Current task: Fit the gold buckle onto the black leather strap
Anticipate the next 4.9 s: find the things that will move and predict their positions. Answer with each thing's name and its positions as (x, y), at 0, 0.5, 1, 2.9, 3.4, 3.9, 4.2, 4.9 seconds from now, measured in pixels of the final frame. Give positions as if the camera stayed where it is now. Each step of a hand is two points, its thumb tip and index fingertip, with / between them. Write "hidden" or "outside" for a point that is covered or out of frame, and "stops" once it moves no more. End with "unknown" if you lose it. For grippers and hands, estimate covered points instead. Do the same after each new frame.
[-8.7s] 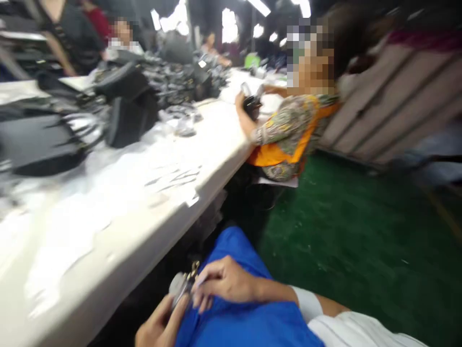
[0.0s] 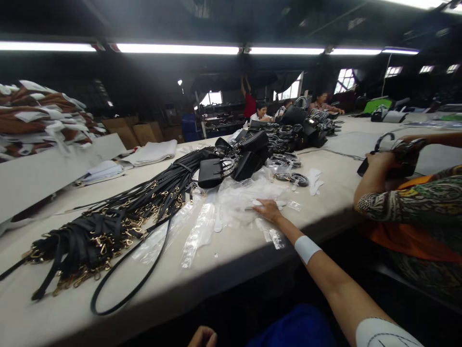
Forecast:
bunch of white serrated strips: (260, 206) (257, 203) (269, 210) (270, 310) (262, 300) (255, 292) (249, 309) (243, 308)
right hand: (254, 207)/(258, 202) (258, 202)/(258, 197) (273, 223)/(278, 222) (274, 305)/(264, 311) unknown

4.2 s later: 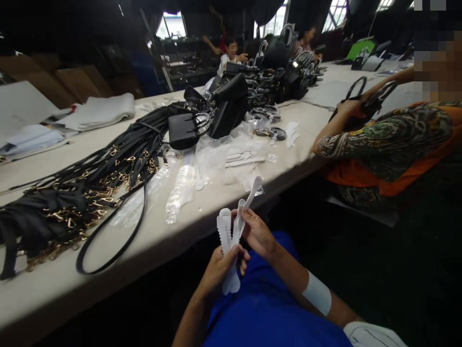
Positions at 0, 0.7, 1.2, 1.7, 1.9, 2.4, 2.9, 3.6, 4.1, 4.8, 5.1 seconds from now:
bunch of white serrated strips: (231, 241) (227, 241) (232, 246) (222, 240) (225, 246) (233, 267) (265, 293) (219, 254) (180, 205) (168, 202) (190, 211)
left hand: (240, 243)/(244, 252) (216, 229)/(235, 245) (242, 250)/(241, 247) (233, 240)/(235, 243) (238, 245)/(242, 259) (244, 289)/(248, 280) (254, 284)/(260, 287) (230, 236)/(225, 241) (193, 204)/(192, 204) (184, 201)/(187, 204) (205, 209)/(210, 209)
right hand: (243, 208)/(238, 212) (228, 239)/(226, 242) (239, 226)/(237, 223) (225, 261)/(231, 270) (240, 242)/(233, 228) (224, 285)/(212, 261) (230, 244)/(218, 264) (213, 275)/(214, 237) (230, 279)/(213, 268) (208, 286)/(199, 267) (219, 232)/(209, 217)

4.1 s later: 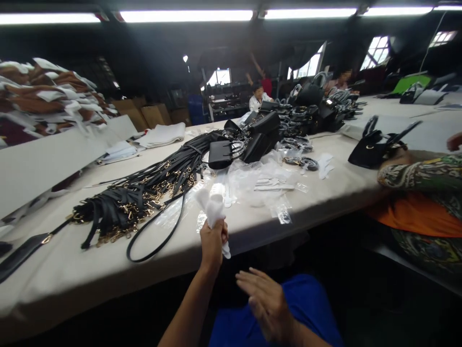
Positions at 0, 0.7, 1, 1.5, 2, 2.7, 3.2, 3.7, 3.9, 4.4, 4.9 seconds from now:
bunch of white serrated strips: (215, 217) (208, 212) (224, 223) (242, 274) (254, 289) (266, 277) (254, 256) (248, 277) (230, 263) (220, 247) (216, 236)
left hand: (226, 219)/(224, 218) (221, 214)/(222, 217) (237, 224)/(241, 226) (245, 265)/(247, 240) (253, 289)/(268, 289) (274, 300)/(272, 293) (261, 284)/(254, 292) (259, 264)/(249, 275) (244, 253)/(240, 261) (225, 244)/(226, 247) (224, 239)/(226, 249)
right hand: (254, 303)/(238, 285) (230, 305)/(223, 282) (249, 249)/(239, 234) (265, 251)/(254, 245) (268, 259)/(256, 256) (279, 251)/(264, 249) (250, 341)/(228, 321) (241, 281)/(234, 244) (225, 300)/(229, 255) (224, 322)/(221, 276) (231, 309)/(223, 276)

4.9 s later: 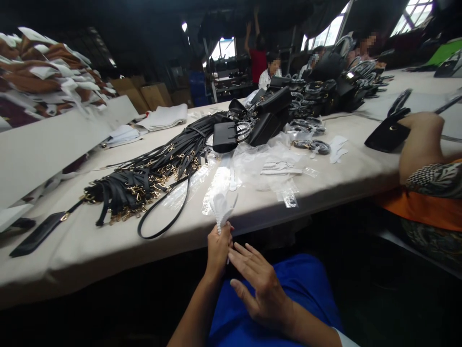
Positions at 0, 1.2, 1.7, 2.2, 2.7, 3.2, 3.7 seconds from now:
bunch of white serrated strips: (222, 218) (224, 229) (211, 214) (202, 231) (206, 224) (201, 234) (195, 245)
right hand: (236, 284)/(229, 254) (215, 269)/(211, 236) (240, 203)/(238, 202) (231, 183)/(235, 184) (208, 250)/(215, 249) unknown

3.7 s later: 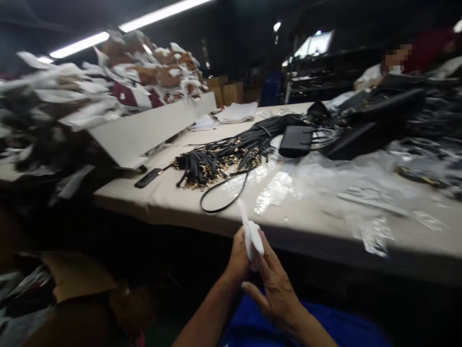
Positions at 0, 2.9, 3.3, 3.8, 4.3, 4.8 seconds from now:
bunch of white serrated strips: (252, 239) (308, 256) (300, 253) (273, 229) (284, 233) (284, 173)

